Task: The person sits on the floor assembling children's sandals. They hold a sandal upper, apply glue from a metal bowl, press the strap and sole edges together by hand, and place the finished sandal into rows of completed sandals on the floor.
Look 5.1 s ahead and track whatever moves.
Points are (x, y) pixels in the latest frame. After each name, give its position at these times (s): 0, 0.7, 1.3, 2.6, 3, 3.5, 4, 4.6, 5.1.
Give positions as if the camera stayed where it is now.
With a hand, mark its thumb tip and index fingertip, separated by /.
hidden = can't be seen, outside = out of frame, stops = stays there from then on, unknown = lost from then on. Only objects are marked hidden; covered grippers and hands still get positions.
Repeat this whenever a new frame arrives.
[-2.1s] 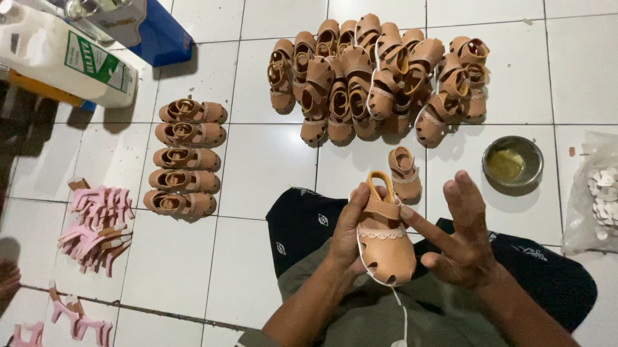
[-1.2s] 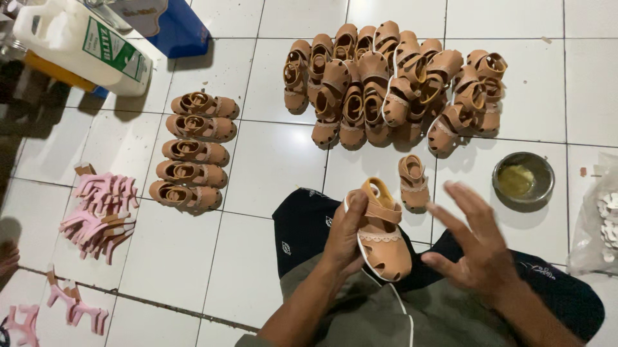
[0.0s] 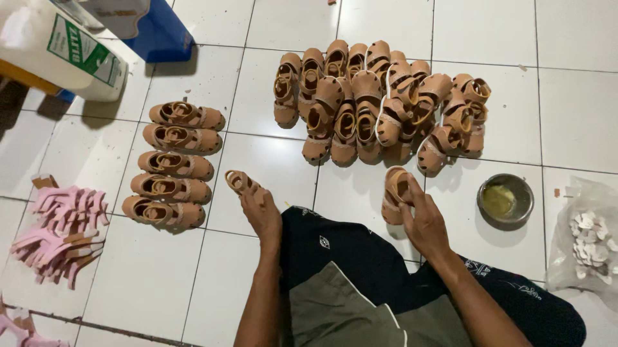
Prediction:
tan child's sandal: (395, 196) (369, 256) (418, 230) (416, 251) (419, 259) (420, 261) (410, 258) (387, 254) (356, 264)
left hand: (265, 187)/(255, 179) (345, 207)/(398, 241) (379, 245)/(378, 235) (418, 255)/(414, 274) (425, 268)/(406, 289) (429, 273)/(416, 288) (418, 248)/(412, 261) (396, 240)/(389, 215) (363, 222)/(384, 222)
right hand: (399, 199)/(408, 162) (397, 288)/(430, 248) (422, 253)/(481, 225) (453, 296)/(505, 260) (457, 289)/(505, 253) (453, 299)/(504, 254) (443, 285)/(484, 233) (421, 274)/(472, 222) (493, 203)/(510, 191)

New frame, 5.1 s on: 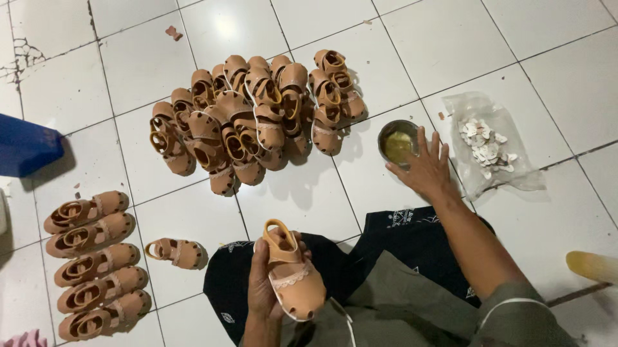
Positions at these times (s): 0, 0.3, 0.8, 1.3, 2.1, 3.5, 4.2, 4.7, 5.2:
tan child's sandal: (292, 273) (287, 261) (265, 282) (259, 325) (244, 340) (258, 338) (248, 312) (285, 246) (279, 244)
left hand: (260, 241)/(284, 229) (253, 235)/(278, 223) (248, 236)/(273, 222) (245, 254)/(271, 235) (255, 258)/(271, 242) (263, 254)/(278, 250) (242, 255)/(270, 234) (178, 253)/(163, 269) (160, 269)/(151, 269)
right hand: (375, 160)/(389, 140) (373, 154)/(389, 148) (369, 192)/(349, 187) (359, 300)/(295, 272) (338, 330)/(309, 265) (343, 309)/(316, 267) (336, 284)/(327, 214) (329, 246)/(332, 196) (322, 237)/(327, 194)

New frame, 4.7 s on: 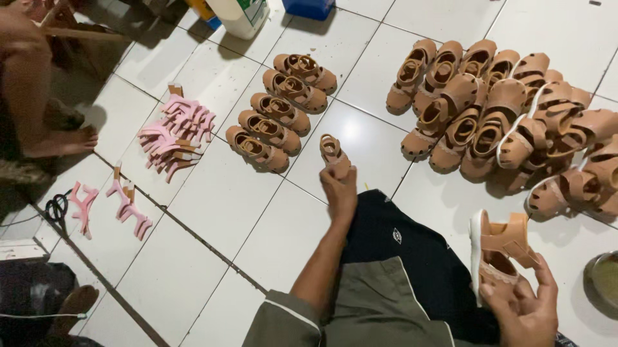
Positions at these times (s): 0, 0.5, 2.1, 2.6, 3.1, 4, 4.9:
tan child's sandal: (335, 158) (334, 156) (304, 197) (219, 171) (228, 161) (233, 163) (233, 163)
tan child's sandal: (499, 258) (485, 251) (339, 226) (249, 183) (251, 183) (263, 181) (263, 181)
tan child's sandal: (552, 104) (552, 104) (552, 104) (552, 104) (552, 104) (552, 104) (506, 147)
tan child's sandal: (521, 142) (521, 142) (521, 142) (521, 142) (521, 142) (521, 142) (499, 192)
left hand: (356, 163)/(330, 161) (334, 160)/(321, 152) (291, 202)/(318, 192) (205, 171)/(219, 167) (220, 166)/(231, 166) (512, 288)/(528, 280) (460, 208)/(459, 204)
right hand: (487, 287)/(536, 256) (482, 273)/(523, 247) (395, 261)/(422, 216) unknown

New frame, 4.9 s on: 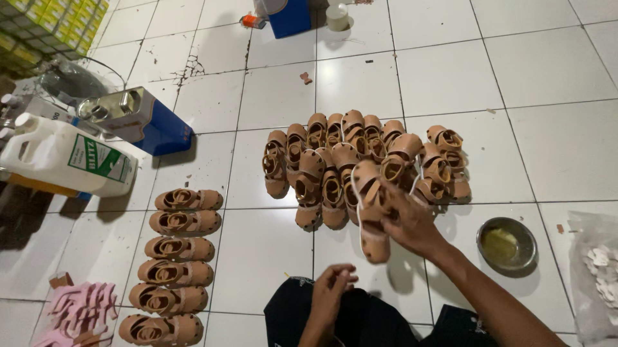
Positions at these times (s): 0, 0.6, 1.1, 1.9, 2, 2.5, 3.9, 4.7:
tan child's sandal: (368, 188) (341, 236) (395, 290) (401, 292) (398, 292) (416, 314) (419, 342) (373, 331)
tan child's sandal: (375, 234) (389, 236) (375, 246) stops
left hand: (351, 268)/(353, 260) (341, 257)/(322, 239) (371, 326)/(367, 316) (392, 320)/(404, 339) (375, 307)/(396, 325) outside outside (380, 325)/(370, 300)
right hand: (378, 219)/(378, 173) (398, 261)/(415, 224) (408, 305)/(425, 238) outside/(434, 330) outside outside/(500, 338) outside/(478, 312) outside/(434, 295)

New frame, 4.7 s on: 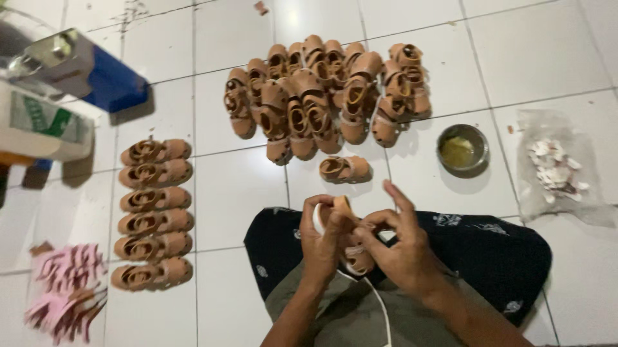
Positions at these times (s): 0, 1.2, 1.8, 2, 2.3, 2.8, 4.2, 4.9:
tan child's sandal: (346, 236) (318, 236) (336, 232) (340, 243) (341, 250) (347, 249) (351, 249) (345, 255)
left hand: (341, 212)/(334, 199) (291, 209)/(317, 205) (297, 201)/(323, 189) (301, 208)/(330, 193) (303, 215)/(333, 200) (308, 215)/(332, 197) (335, 215)/(336, 208) (314, 214)/(344, 207)
right hand: (360, 234)/(389, 182) (437, 148)/(457, 144) (441, 187)/(407, 182) (438, 248)/(366, 223) (438, 259)/(359, 236) (423, 257)/(359, 230) (396, 291)/(379, 235) (389, 265)/(395, 216)

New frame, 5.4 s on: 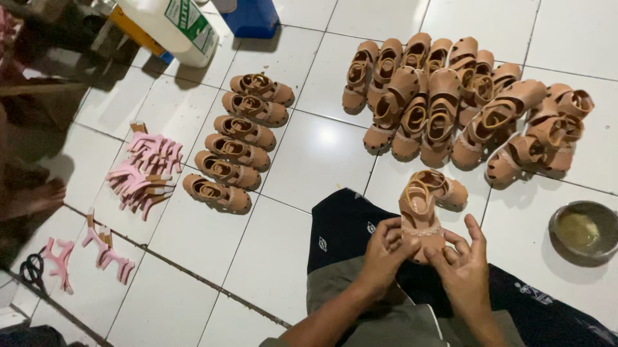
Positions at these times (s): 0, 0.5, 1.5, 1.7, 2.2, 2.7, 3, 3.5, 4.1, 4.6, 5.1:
tan child's sandal: (421, 222) (315, 144) stops
tan child's sandal: (445, 190) (445, 190) (420, 229) (429, 231) (453, 227) (462, 228) (487, 243) (479, 233) (477, 237) (479, 237) (466, 245)
left hand: (416, 238)/(405, 216) (316, 147)/(308, 143) (399, 187)/(448, 195) (407, 193)/(436, 188) (453, 214)/(456, 238) (473, 215)/(473, 242) (500, 229)/(493, 255) (485, 212)/(482, 241) (500, 236)/(496, 255) (506, 242)/(496, 259) (497, 237)/(491, 246)
right hand: (431, 249)/(468, 217) (448, 216)/(483, 189) (477, 235)/(512, 201) (457, 254)/(495, 217) (474, 268)/(547, 240) (476, 271)/(506, 276) (502, 274)/(545, 266) (508, 280)/(570, 261) (522, 274)/(583, 248) (523, 265)/(577, 251) (496, 272)/(552, 235)

